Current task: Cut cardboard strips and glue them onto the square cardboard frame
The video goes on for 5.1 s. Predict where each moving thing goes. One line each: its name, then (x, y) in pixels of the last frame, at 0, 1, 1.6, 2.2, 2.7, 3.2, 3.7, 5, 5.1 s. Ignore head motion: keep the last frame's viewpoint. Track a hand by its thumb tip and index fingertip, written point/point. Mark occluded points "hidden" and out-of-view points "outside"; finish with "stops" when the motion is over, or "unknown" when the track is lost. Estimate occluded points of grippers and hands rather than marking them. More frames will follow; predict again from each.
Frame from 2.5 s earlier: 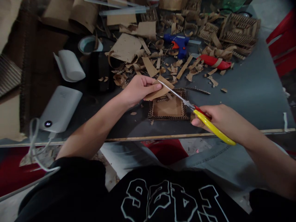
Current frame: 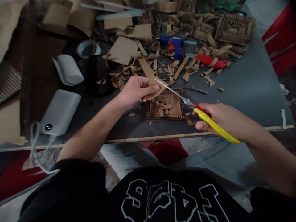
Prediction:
flat brown cardboard piece: (155, 88) (159, 93) (161, 89) (160, 92) (156, 83) (159, 87) (160, 89) (163, 85) (165, 90)
left hand: (164, 88)/(159, 91) (167, 95)/(162, 96) (164, 90)/(157, 95) (165, 96)/(157, 97) (162, 85)/(155, 87) (163, 88)/(160, 90) (166, 89)/(161, 92) (164, 96)/(154, 98) (167, 99)/(156, 101)

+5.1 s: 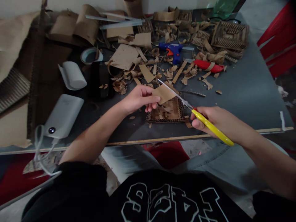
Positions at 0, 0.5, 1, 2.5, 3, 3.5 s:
flat brown cardboard piece: (164, 94) (164, 95) (160, 89) (159, 86) (163, 92) (159, 85)
left hand: (166, 102)/(156, 104) (164, 102)/(155, 105) (157, 94)/(151, 98) (158, 91)/(150, 97) (164, 97)/(152, 105) (162, 89)/(150, 97)
right hand: (184, 122)/(195, 122) (182, 121)/(193, 128) (189, 116)/(197, 122) (184, 122)/(195, 127) (181, 124)/(195, 124) (184, 120)/(193, 124)

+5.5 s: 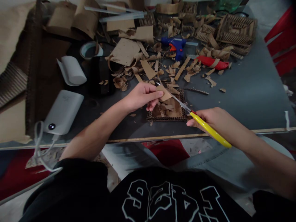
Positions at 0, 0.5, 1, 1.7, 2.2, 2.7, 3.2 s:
scissors with red and yellow handles: (192, 113) (197, 111) (196, 111) (195, 112) (192, 112) (194, 111) (214, 104)
flat brown cardboard piece: (164, 93) (158, 80) (161, 83) (161, 84) (162, 89) (160, 91) hidden
left hand: (171, 94)/(155, 103) (161, 75)/(154, 89) (165, 79)/(161, 91) (167, 83)/(161, 93) (169, 87)/(162, 95) (166, 90)/(158, 97) (148, 70)/(147, 68)
right hand: (181, 121)/(196, 129) (190, 120)/(195, 122) (188, 121)/(195, 123) (184, 125)/(194, 123) (180, 126)/(192, 123) (182, 120)/(195, 129) (216, 101)/(205, 119)

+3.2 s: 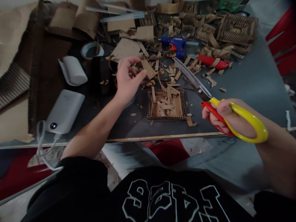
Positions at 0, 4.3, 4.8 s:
scissors with red and yellow handles: (215, 104) hidden (197, 112)
left hand: (149, 69)/(148, 68) (169, 84)/(166, 94) (166, 82)/(165, 93)

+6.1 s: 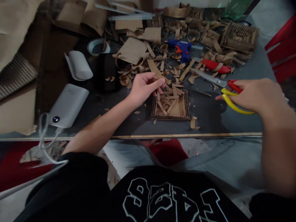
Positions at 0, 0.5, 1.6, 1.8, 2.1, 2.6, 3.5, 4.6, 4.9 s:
scissors with red and yellow handles: (225, 87) (232, 89) (235, 87) stops
narrow brown cardboard strip: (161, 78) (162, 72) (164, 76) stops
left hand: (168, 76)/(162, 85) (160, 69)/(162, 81) (158, 77)/(164, 74) (161, 77)/(162, 78) (161, 76)/(164, 75) (161, 80)/(164, 76) (162, 77)/(163, 76) (163, 75)/(163, 76) (164, 79)/(164, 77)
right hand: (213, 95)/(231, 89) (233, 94)/(234, 87) (162, 79)/(165, 85) (161, 76)/(163, 81) (165, 73)/(167, 78) (163, 75)/(166, 78) (165, 78)/(162, 80) stops

